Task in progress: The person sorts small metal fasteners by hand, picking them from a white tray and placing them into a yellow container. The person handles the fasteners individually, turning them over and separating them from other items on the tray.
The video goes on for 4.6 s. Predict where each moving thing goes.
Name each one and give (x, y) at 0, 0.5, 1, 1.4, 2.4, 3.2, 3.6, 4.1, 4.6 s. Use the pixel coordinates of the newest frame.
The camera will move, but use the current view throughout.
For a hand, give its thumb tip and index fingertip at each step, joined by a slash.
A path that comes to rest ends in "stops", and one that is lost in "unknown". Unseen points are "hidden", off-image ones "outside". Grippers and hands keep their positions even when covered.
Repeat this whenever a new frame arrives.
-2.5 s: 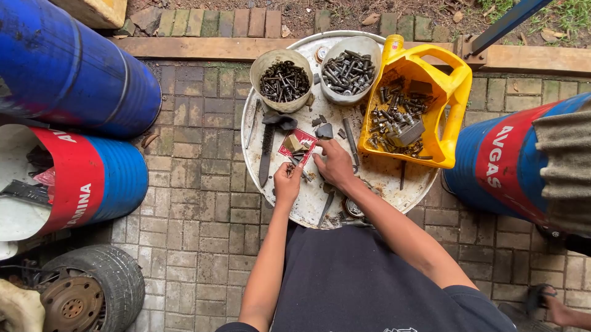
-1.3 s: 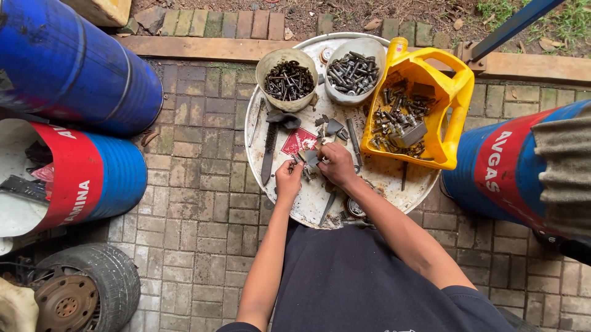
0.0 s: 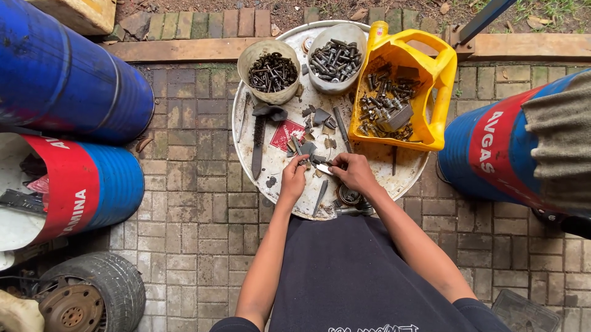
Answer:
small metal bolt: (304, 162) (314, 168) (311, 175) (315, 176) (317, 155) (316, 152) (317, 163) stops
small folded sandpaper strip: (331, 164) (328, 172) (328, 174) (327, 177) (320, 151) (332, 149) (321, 162) (344, 165) (338, 175)
left hand: (303, 168)/(310, 157) (323, 168)/(326, 165) (322, 176)/(322, 170) (323, 178)/(326, 173) (315, 165)/(316, 162) (311, 154)/(302, 149) (310, 164)/(302, 165) (320, 163)/(316, 156) (321, 168)/(313, 165)
right hand: (332, 170)/(332, 166) (325, 179)/(328, 185) (329, 170)/(329, 184) (327, 184)/(327, 176) (321, 153)/(326, 148) (335, 150)/(339, 148) (323, 170)/(328, 163) (337, 170)/(346, 152) (337, 186)/(351, 179)

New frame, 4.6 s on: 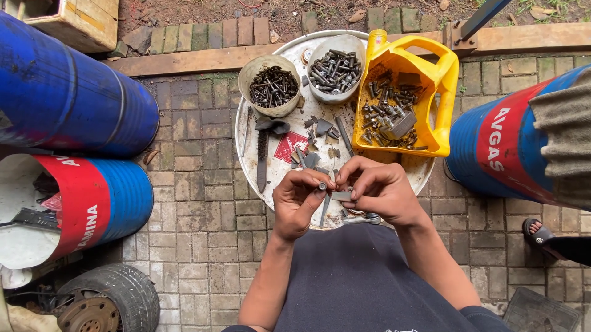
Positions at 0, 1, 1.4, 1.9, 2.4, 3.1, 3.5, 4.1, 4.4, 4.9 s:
small metal bolt: (322, 186) (328, 190) (329, 184) (332, 182) (336, 184) (340, 184) (344, 186) (356, 197) (361, 205) (335, 211)
small folded sandpaper strip: (342, 196) (335, 194) (335, 189) (340, 187) (343, 188) (345, 185) (349, 187) (361, 195) (372, 192) (348, 203)
left hand: (325, 188)/(316, 186) (332, 193)/(325, 188) (329, 185)/(328, 182) (331, 183)/(331, 179) (334, 185)/(334, 183) (337, 186)/(339, 184) (339, 188)/(341, 185) (353, 199)/(355, 196) (361, 208)/(361, 204) (334, 213)/(333, 209)
right hand: (341, 206)/(355, 200) (335, 193)/(334, 183) (335, 184)/(335, 177) (339, 180)/(339, 174) (340, 181)/(340, 176) (344, 179)/(343, 174) (349, 181)/(347, 175) (361, 187)/(358, 183) (370, 186)/(370, 180) (352, 221)/(352, 212)

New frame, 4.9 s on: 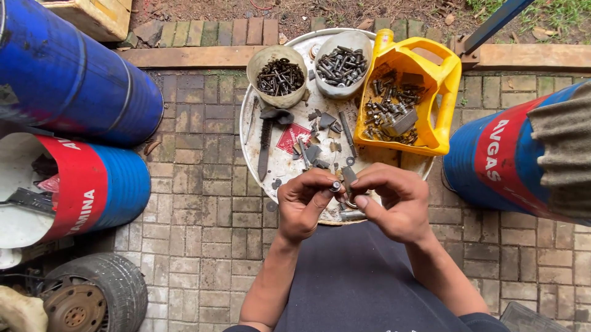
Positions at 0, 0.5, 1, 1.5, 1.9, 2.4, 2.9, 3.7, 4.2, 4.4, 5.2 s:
small metal bolt: (336, 186) (302, 179) (294, 168) (300, 167) (294, 160) (294, 155) (298, 163) (303, 162) stops
small folded sandpaper strip: (349, 179) (320, 178) (299, 176) (299, 171) (298, 170) (298, 164) (305, 169) stops
left hand: (335, 188)/(335, 184) (299, 180)/(300, 176) (290, 170)/(291, 165) (294, 168)/(297, 162) (289, 161)/(291, 157) (289, 159)/(289, 152) (297, 165)/(298, 159) stops
right hand: (352, 196)/(353, 188) (320, 184)/(323, 175) (304, 178)/(305, 180) (299, 180)/(300, 157) (303, 171)/(302, 164) (300, 167)/(301, 158) (305, 164)/(308, 161) (309, 165)/(312, 163) (313, 161)/(313, 160) (313, 160)/(315, 158) (308, 160)/(313, 158)

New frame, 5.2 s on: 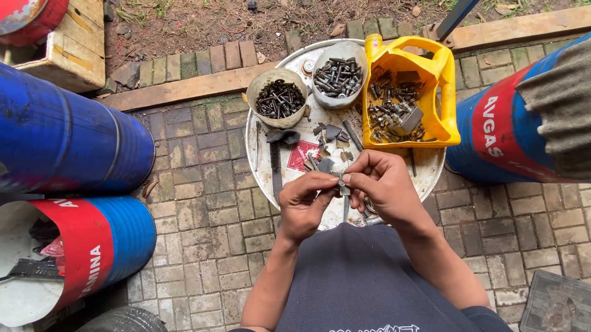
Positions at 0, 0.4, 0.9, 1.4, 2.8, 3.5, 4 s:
small folded sandpaper strip: (344, 186) (346, 186) (344, 185) (349, 181) (340, 181) (343, 178) (340, 175)
left hand: (338, 187)/(338, 182) (338, 185)/(340, 179) (337, 181)/(338, 176) (333, 183)/(331, 170) (340, 186)/(342, 185) (343, 189)/(345, 183) (336, 182)/(342, 178)
right hand: (343, 179)/(346, 177) (344, 177)/(347, 176) (345, 179)/(347, 178) (354, 174)/(353, 169) (341, 180)/(341, 180) (347, 174)/(344, 174) (343, 170)/(340, 169)

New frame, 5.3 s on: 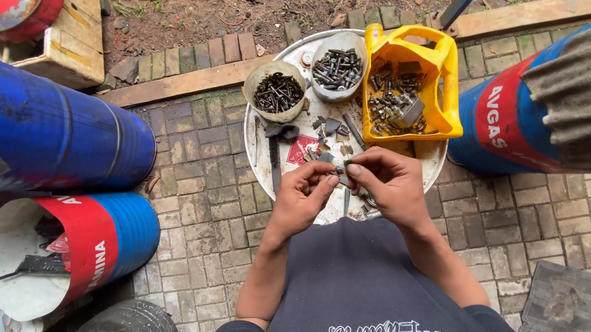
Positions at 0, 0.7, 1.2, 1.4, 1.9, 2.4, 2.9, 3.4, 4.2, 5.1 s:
small folded sandpaper strip: (347, 170) (340, 168) (342, 168) (349, 162) (342, 166) (349, 163) (347, 168) (344, 168) (343, 162) (357, 156)
right hand: (351, 167)/(350, 163) (342, 164)/(341, 166) (343, 164)/(343, 166) (350, 161)/(350, 161) (345, 164)/(346, 165) (351, 160)/(351, 161) (349, 168)/(351, 167) (346, 168)/(348, 165) (348, 162)/(349, 159) (361, 157)/(363, 152)

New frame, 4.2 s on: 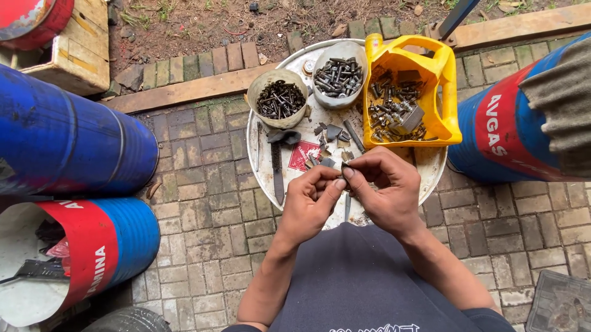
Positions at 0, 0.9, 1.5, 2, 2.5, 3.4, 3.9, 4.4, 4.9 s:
small folded sandpaper strip: (344, 167) (358, 161) (347, 171) (345, 169) (345, 165) (345, 169) (344, 169) (348, 168) (353, 148)
right hand: (349, 166)/(351, 163) (361, 161)/(364, 157) (351, 171)/(354, 169) (348, 168)/(352, 165) (350, 163)/(351, 163) (348, 169)/(345, 168) (349, 165)/(342, 175) (354, 166)/(344, 167) (358, 149)/(347, 156)

